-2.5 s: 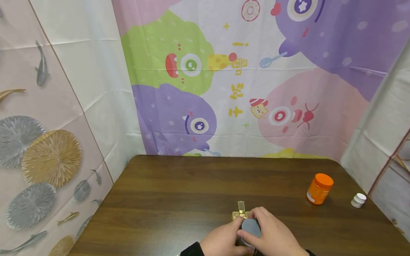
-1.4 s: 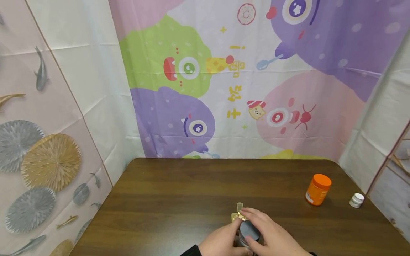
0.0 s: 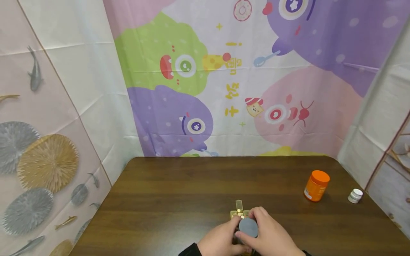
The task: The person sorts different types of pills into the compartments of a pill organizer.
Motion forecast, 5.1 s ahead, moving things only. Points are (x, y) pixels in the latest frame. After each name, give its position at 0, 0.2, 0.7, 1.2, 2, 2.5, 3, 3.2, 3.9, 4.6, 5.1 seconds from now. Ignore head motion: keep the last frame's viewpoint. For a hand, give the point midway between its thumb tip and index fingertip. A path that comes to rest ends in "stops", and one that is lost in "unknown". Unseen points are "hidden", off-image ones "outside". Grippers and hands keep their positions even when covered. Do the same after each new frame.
supplement jar with yellow label: (243, 240) (243, 240) (244, 240) (243, 240) (244, 240) (244, 240) (276, 230) (308, 221) (333, 195) (330, 191) (330, 191)
gray jar lid with orange inside: (249, 228) (248, 227) (248, 229) (248, 229) (249, 229) (248, 231) (283, 218) (316, 208) (340, 183) (336, 180) (336, 180)
left hand: (245, 231) (245, 230) (245, 230) (245, 228) (246, 231) (245, 230) (236, 226) (228, 218) (220, 213) (223, 211) (228, 211)
right hand: (238, 221) (237, 217) (237, 223) (236, 218) (237, 224) (237, 225) (270, 212) (301, 203) (329, 180) (330, 173) (245, 200)

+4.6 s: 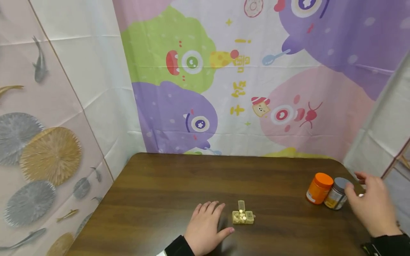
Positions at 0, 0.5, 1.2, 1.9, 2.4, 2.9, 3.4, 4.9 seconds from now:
right hand: (337, 177) (248, 201) (237, 204) stops

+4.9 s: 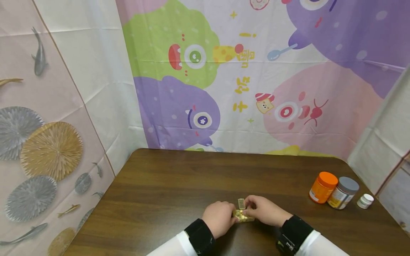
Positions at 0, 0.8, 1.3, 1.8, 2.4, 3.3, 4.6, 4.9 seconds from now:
right hand: (239, 206) (239, 201) (239, 205) (239, 210) (237, 212) (239, 215) stops

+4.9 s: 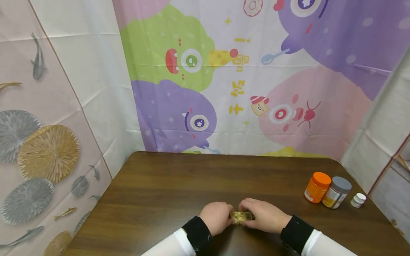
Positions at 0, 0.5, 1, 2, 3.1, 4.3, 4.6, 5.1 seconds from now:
right hand: (237, 214) (242, 216) (244, 217) (242, 205) (241, 200) (351, 188) (349, 192) (350, 194)

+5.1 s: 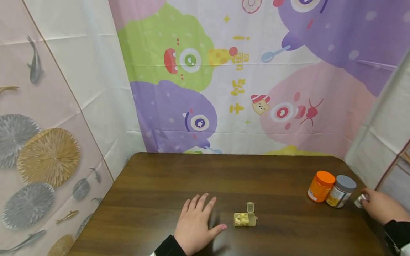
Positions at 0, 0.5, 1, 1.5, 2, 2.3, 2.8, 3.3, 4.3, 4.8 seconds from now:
small white pill bottle: (360, 202) (354, 217) (262, 225) (243, 227) (243, 227) (243, 229) (245, 230) (244, 229) (242, 226) (240, 224)
small white bottle cap: (364, 198) (360, 211) (266, 220) (245, 223) (245, 224) (245, 226) (248, 226) (246, 226) (272, 222) (281, 230)
left hand: (218, 206) (221, 207) (241, 218) (241, 223) (241, 223) (241, 224) (241, 225) (241, 226) (239, 223) (238, 221)
right hand: (355, 193) (341, 209) (257, 217) (237, 220) (236, 220) (237, 221) (238, 223) (237, 221) (263, 220) (277, 229)

